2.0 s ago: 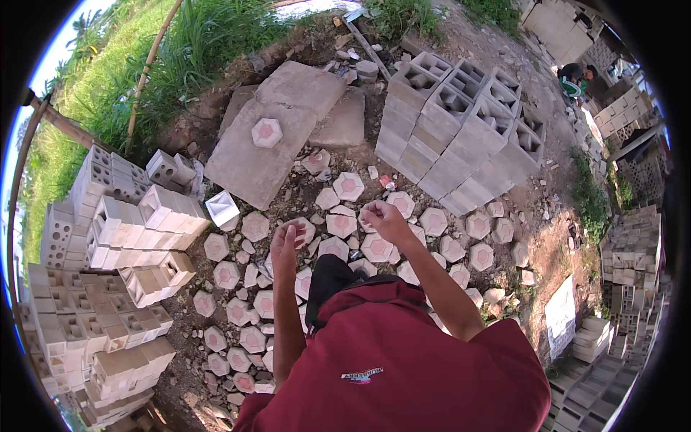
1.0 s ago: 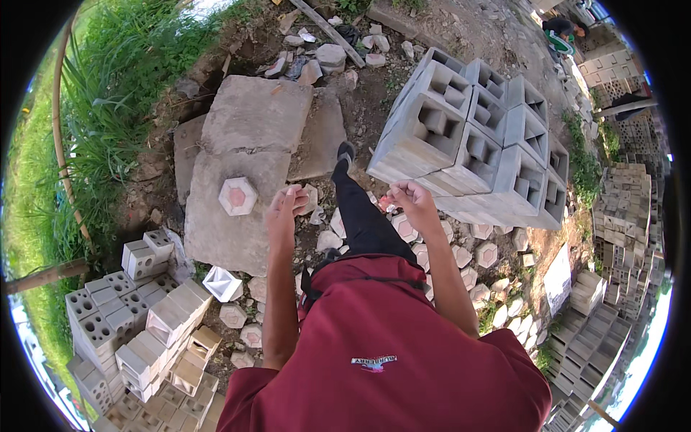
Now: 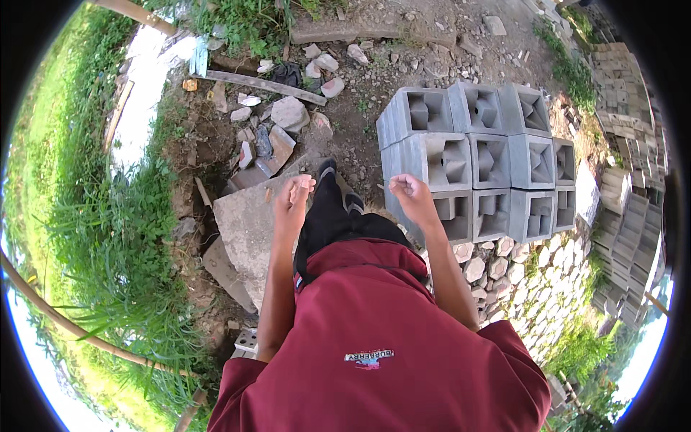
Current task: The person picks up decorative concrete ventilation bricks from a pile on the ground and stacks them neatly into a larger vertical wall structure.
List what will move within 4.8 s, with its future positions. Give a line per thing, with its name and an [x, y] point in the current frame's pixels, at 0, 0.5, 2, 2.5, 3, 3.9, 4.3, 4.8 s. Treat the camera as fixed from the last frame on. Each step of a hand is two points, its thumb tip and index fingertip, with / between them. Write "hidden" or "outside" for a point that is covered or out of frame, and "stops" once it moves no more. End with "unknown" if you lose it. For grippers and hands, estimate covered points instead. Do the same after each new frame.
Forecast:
light gray square concrete ventilation brick: [443, 162] [443, 162] [437, 166] [437, 165] [412, 181] [383, 302] [414, 347] [458, 380]
left hand: [304, 183]/[309, 179] [312, 96]/[318, 99] [440, 148]/[441, 136] [440, 146]/[440, 139] [447, 170]/[429, 179] [423, 287]/[404, 291] [452, 332]/[434, 335] [486, 366]/[474, 368]
right hand: [394, 183]/[393, 183] [394, 147]/[397, 147] [426, 170]/[416, 173] [421, 168]/[417, 174] [395, 199]/[392, 210] [358, 334]/[367, 314] [390, 380]/[398, 362] [440, 407]/[444, 391]

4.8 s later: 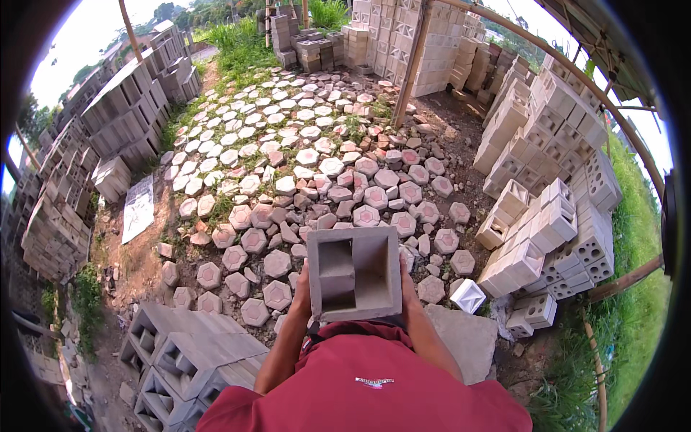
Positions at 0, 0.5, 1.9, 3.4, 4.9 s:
light gray square concrete ventilation brick: [354, 273] [336, 178] [305, 80] [309, 51] [337, 38]
left hand: [306, 262]/[325, 261] [304, 170]/[313, 168] [281, 72]/[291, 75] [296, 42]/[301, 44] [327, 38]/[330, 43]
right hand: [404, 256]/[384, 258] [373, 150]/[355, 157] [323, 63]/[315, 67] [324, 44]/[321, 46] [351, 34]/[349, 39]

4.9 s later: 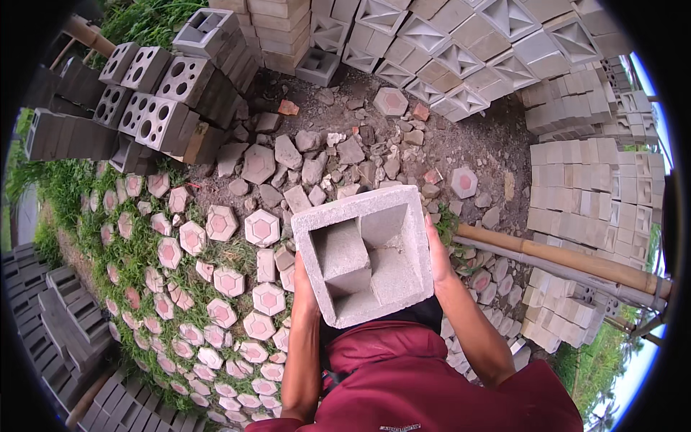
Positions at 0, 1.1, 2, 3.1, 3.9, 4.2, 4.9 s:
light gray square concrete ventilation brick: [363, 255] [385, 91] [329, 66] [320, 57] [310, 58] stops
left hand: [299, 249]/[314, 239] [340, 82]/[347, 100] [307, 71]/[308, 76] [304, 65]/[305, 66] [306, 53]/[314, 56] [295, 46]/[301, 46] [338, 179]/[337, 175]
right hand: [430, 218]/[405, 210] [412, 108]/[409, 110] [343, 76]/[345, 78] [332, 64]/[334, 67] [334, 43]/[333, 48] [351, 17]/[351, 20] [313, 116]/[318, 119]

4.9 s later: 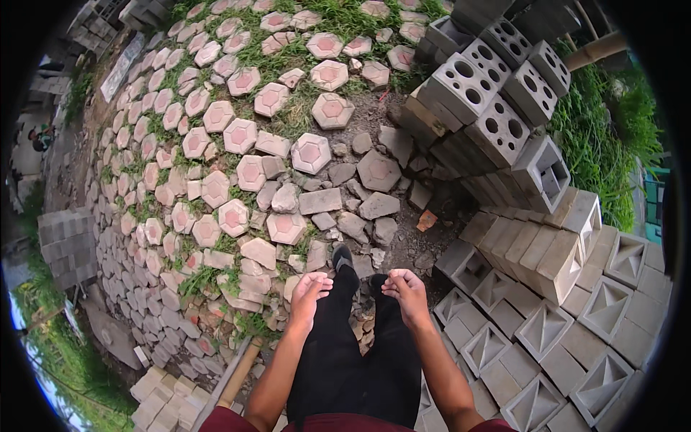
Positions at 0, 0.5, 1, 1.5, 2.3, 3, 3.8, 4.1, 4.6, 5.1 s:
left hand: [317, 279]/[324, 276] [210, 312]/[221, 305] [141, 265]/[151, 257] [105, 308]/[109, 299] [77, 302]/[79, 296] [78, 294]/[80, 292] [81, 308]/[85, 308] [80, 313]/[83, 312] [68, 312]/[71, 310] [67, 309]/[68, 307]
right hand: [395, 273]/[391, 276] [256, 260]/[262, 266] [161, 200]/[170, 206] [93, 232]/[97, 235] [65, 269]/[69, 268] [73, 273]/[75, 269] [67, 291]/[69, 288] [68, 296]/[70, 294] stops

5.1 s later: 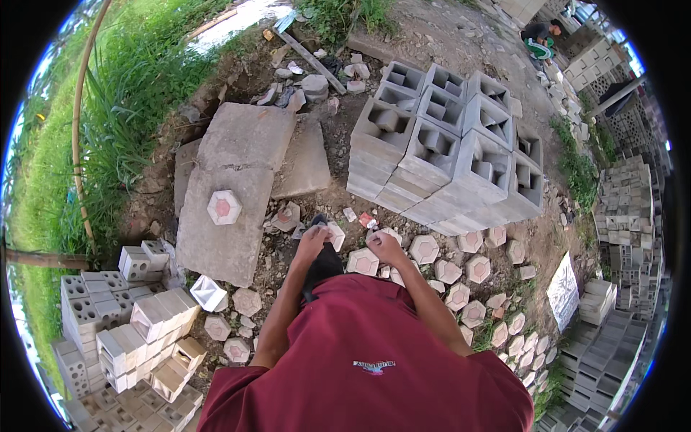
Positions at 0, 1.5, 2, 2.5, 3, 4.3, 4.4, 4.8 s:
dark gray square concrete ventilation brick: [385, 125] [387, 140] [384, 139] [390, 134] [389, 134] [295, 113] [282, 118] [268, 151]
left hand: [325, 227]/[328, 232] [393, 123]/[390, 118] [391, 121]/[388, 117] [392, 116]/[391, 113] [385, 120]/[398, 119] [348, 99]/[326, 118] [342, 118]/[324, 136] [319, 144]/[302, 161]
right hand: [368, 240]/[371, 239] [372, 161]/[373, 167] [370, 160]/[373, 175] [373, 145]/[378, 163] [375, 147]/[374, 161] [232, 114]/[236, 136] [220, 144]/[240, 158] [223, 188]/[245, 182]

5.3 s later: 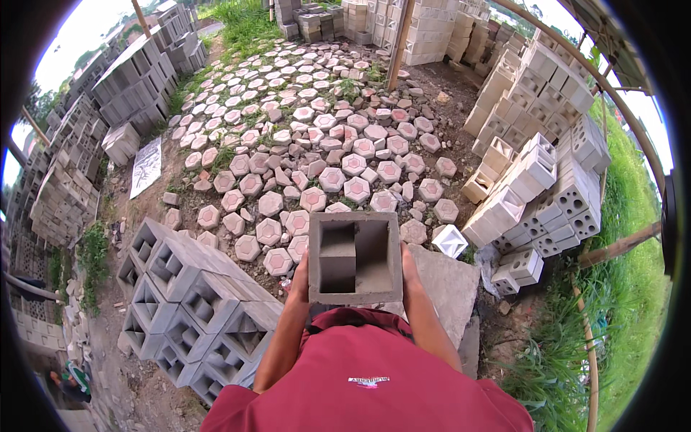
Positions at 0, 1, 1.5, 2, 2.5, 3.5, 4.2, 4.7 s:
dark gray square concrete ventilation brick: [355, 257] [334, 107] [323, 84] [306, 57] [301, 44] [297, 28] [298, 18] [300, 15]
left hand: [307, 248]/[327, 247] [303, 105]/[316, 108] [294, 82]/[305, 84] [282, 59]/[292, 61] [280, 46]/[289, 47] [281, 31]/[287, 31] [285, 17]/[290, 19] [290, 14]/[293, 16]
right hand: [399, 237]/[381, 238] [364, 92]/[354, 99] [345, 74]/[337, 78] [326, 47]/[320, 51] [320, 34]/[314, 38] [312, 21]/[307, 23] [313, 15]/[309, 17] [315, 11]/[311, 13]

